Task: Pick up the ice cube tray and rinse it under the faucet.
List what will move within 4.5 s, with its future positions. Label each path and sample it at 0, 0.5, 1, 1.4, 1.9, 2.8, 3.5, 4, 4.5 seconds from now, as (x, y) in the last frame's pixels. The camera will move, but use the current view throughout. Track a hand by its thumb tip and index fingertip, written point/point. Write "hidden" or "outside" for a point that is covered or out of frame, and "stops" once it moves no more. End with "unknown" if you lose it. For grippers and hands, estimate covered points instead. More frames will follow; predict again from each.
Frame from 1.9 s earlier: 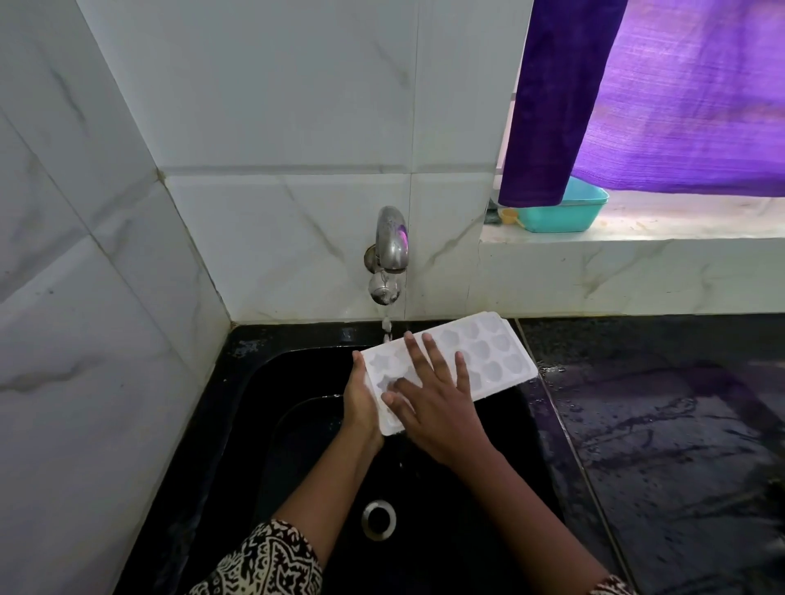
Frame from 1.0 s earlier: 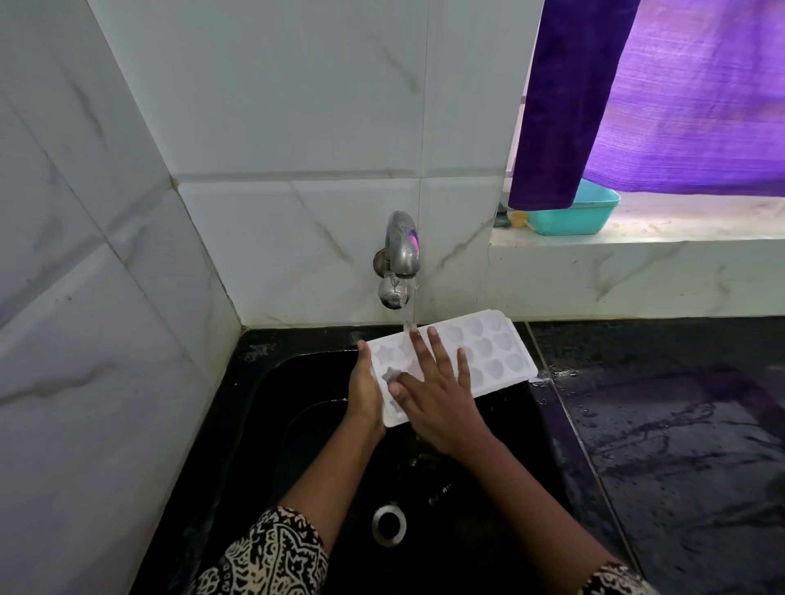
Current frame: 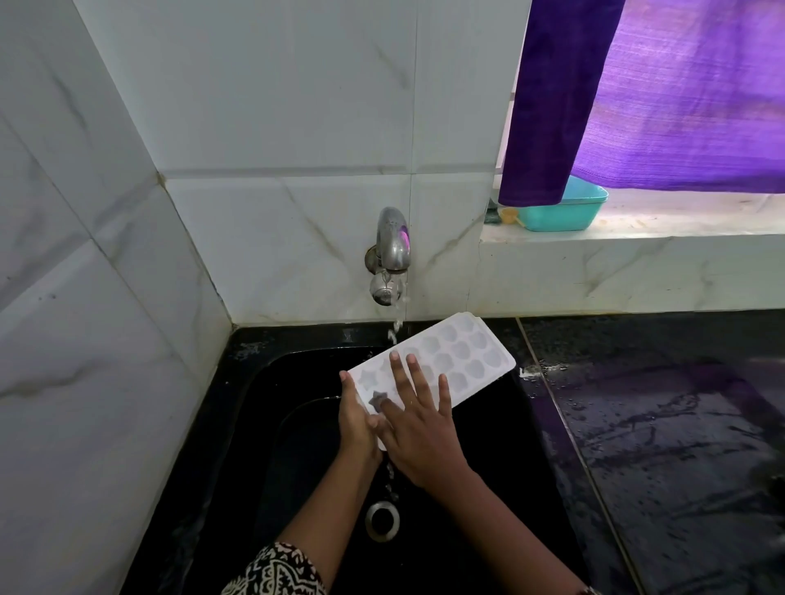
white ice cube tray: (429, 379) (439, 379) (437, 386) (414, 362) (399, 355) (389, 372) (400, 386) (402, 414) (399, 430)
left hand: (345, 371)/(390, 365) (352, 371)/(396, 370) (357, 376)/(397, 373) (331, 362)/(376, 357) (327, 377)/(372, 362) (329, 397)/(365, 381) (332, 399)/(374, 390) (323, 415)/(372, 422) (316, 414)/(366, 420)
right hand: (373, 413)/(378, 407) (388, 417)/(389, 397) (365, 410)/(374, 400) (386, 437)/(389, 412) (391, 445)/(397, 426) (387, 456)/(385, 442) (385, 462)/(387, 453) (366, 484)/(377, 458) (406, 396)/(423, 362)

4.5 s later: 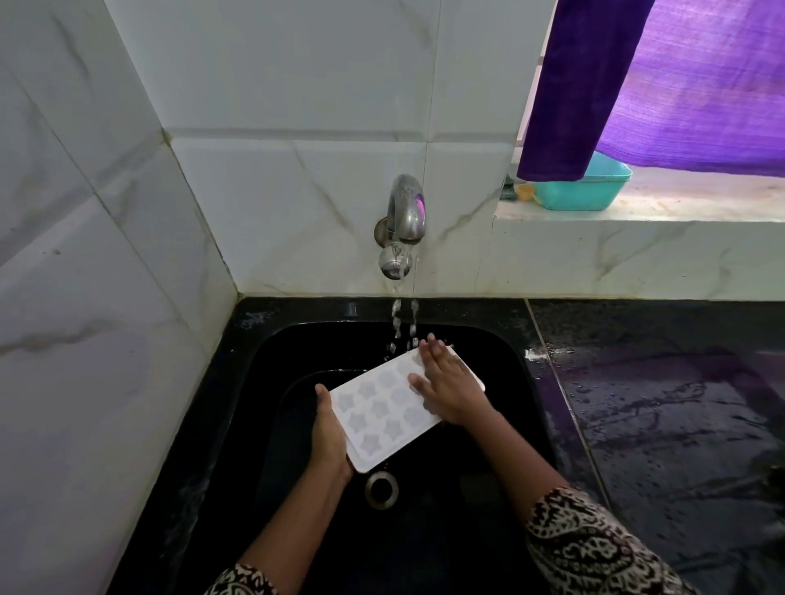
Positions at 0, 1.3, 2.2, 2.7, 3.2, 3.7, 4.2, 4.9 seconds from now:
white ice cube tray: (402, 404) (376, 418) (447, 391) (360, 371) (405, 371) (441, 371) (389, 369) (422, 364)
left hand: (320, 385)/(370, 393) (296, 406)/(339, 413) (373, 401)/(389, 384) (297, 346)/(311, 351) (341, 385)/(354, 384) (372, 382)/(380, 360) (331, 370)/(321, 344) (357, 384)/(353, 377)
right hand: (411, 372)/(428, 338) (435, 367)/(444, 366) (511, 376)/(515, 356) (428, 362)/(424, 346) (457, 339)/(461, 318) (506, 376)/(518, 354) (459, 393)/(467, 367) (496, 356)/(495, 334)

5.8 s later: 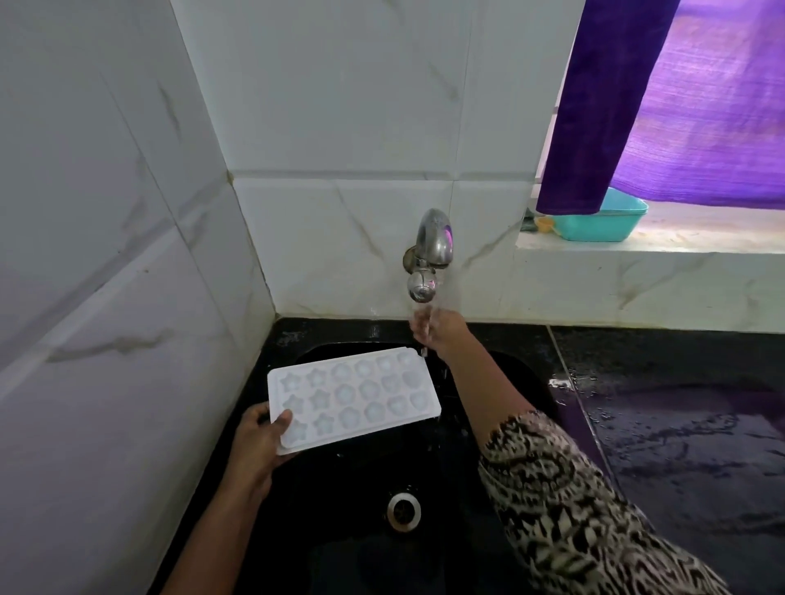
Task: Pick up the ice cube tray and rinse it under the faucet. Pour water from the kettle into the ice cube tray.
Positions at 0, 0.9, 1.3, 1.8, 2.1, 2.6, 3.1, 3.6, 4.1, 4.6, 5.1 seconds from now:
white ice cube tray: (353, 399) (408, 408) (418, 367) (421, 437) (414, 463) (439, 454) (637, 488) (748, 592) (758, 589) outside outside
left hand: (288, 410)/(284, 404) (332, 405)/(322, 374) (323, 351)/(323, 325) (369, 417)/(342, 388) (368, 445)/(346, 420) (349, 425)/(352, 385) (536, 479)/(524, 444) (646, 528)/(599, 482) (721, 570)/(647, 494) outside/(687, 556) outside/(660, 557)
right hand: (429, 315)/(419, 317) (492, 409)/(479, 391) (505, 339)/(519, 317) (478, 430)/(514, 389) (469, 452)/(500, 417) (569, 442)/(541, 428) (771, 549)/outside outside outside outside outside

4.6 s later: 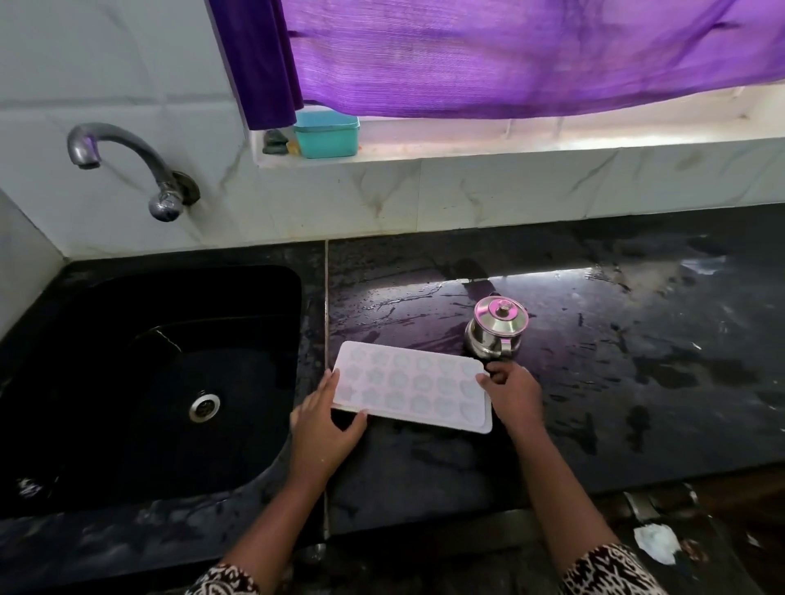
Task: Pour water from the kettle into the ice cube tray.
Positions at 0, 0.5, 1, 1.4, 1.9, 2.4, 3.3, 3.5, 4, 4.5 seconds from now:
white ice cube tray: (412, 386) (424, 399) stops
small steel kettle: (495, 329) (497, 327) (505, 323) (503, 311) (453, 330) (425, 350) (416, 355) stops
left hand: (364, 413)/(336, 369) (336, 393)/(322, 375) (348, 399)/(335, 366) (349, 399)/(338, 367) (337, 392)/(325, 362) (327, 370)/(310, 345) (359, 447)/(350, 354) stops
right hand: (479, 374)/(487, 370) (506, 330)/(492, 355) (532, 311)/(531, 319) (528, 289)/(541, 300) (474, 299)/(485, 307) (437, 321)/(451, 336) (424, 325)/(439, 336) (421, 327)/(436, 336) (413, 325)/(432, 332) (409, 321)/(428, 327)

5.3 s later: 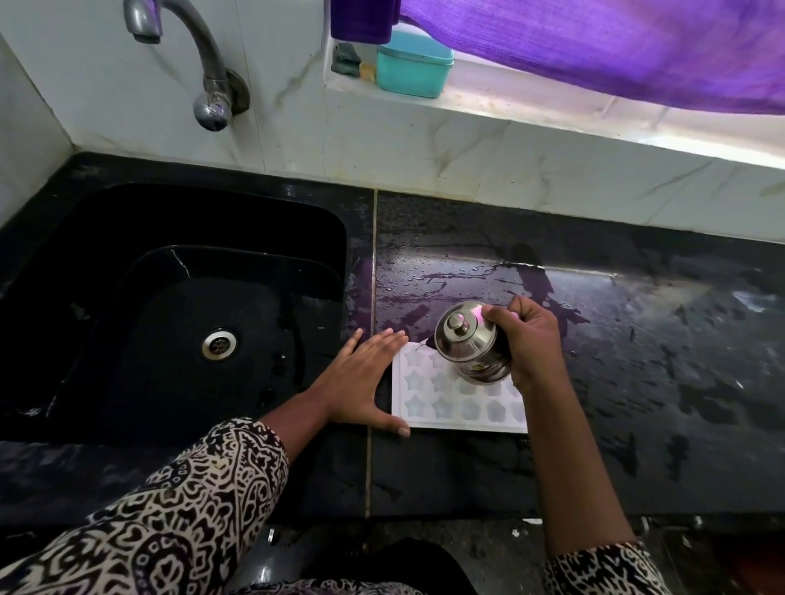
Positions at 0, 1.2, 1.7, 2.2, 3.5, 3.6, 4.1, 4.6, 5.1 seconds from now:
small steel kettle: (472, 341) (481, 341) (505, 344) (510, 352) (500, 350) stops
right hand: (486, 310)/(509, 322) (500, 311)/(521, 325) (530, 316)/(551, 335) (532, 319)/(551, 335) (518, 318)/(539, 333) stops

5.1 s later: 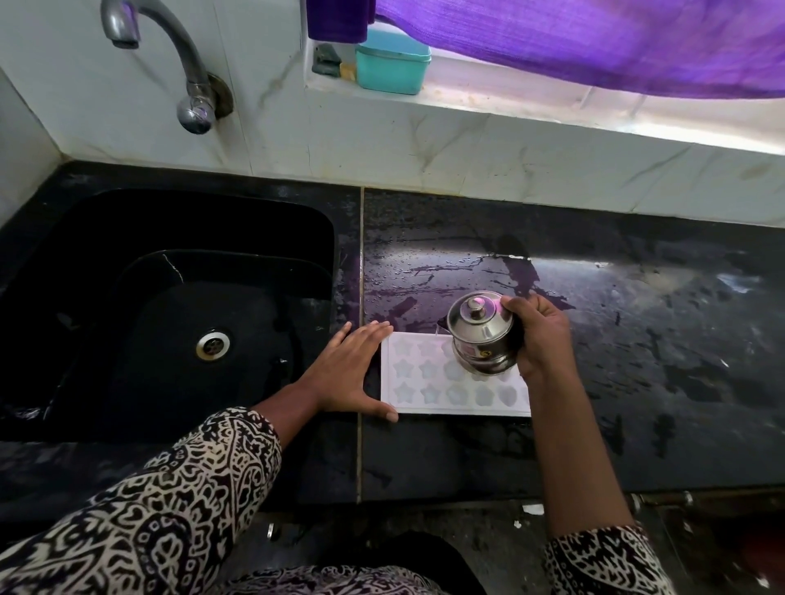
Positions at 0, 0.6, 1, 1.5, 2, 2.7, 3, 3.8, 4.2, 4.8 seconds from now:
small steel kettle: (485, 331) (510, 335) (515, 341) (515, 340) (514, 339) (518, 338) (518, 338) (519, 335) (516, 337) (533, 330)
right hand: (502, 301)/(519, 312) (530, 307)/(555, 323) (533, 309)/(556, 322) (533, 308)/(558, 324) (530, 306)/(555, 322) (534, 304)/(556, 318) (533, 304)/(555, 319) (535, 305)/(554, 316) (529, 304)/(554, 317) (553, 301)/(577, 314)

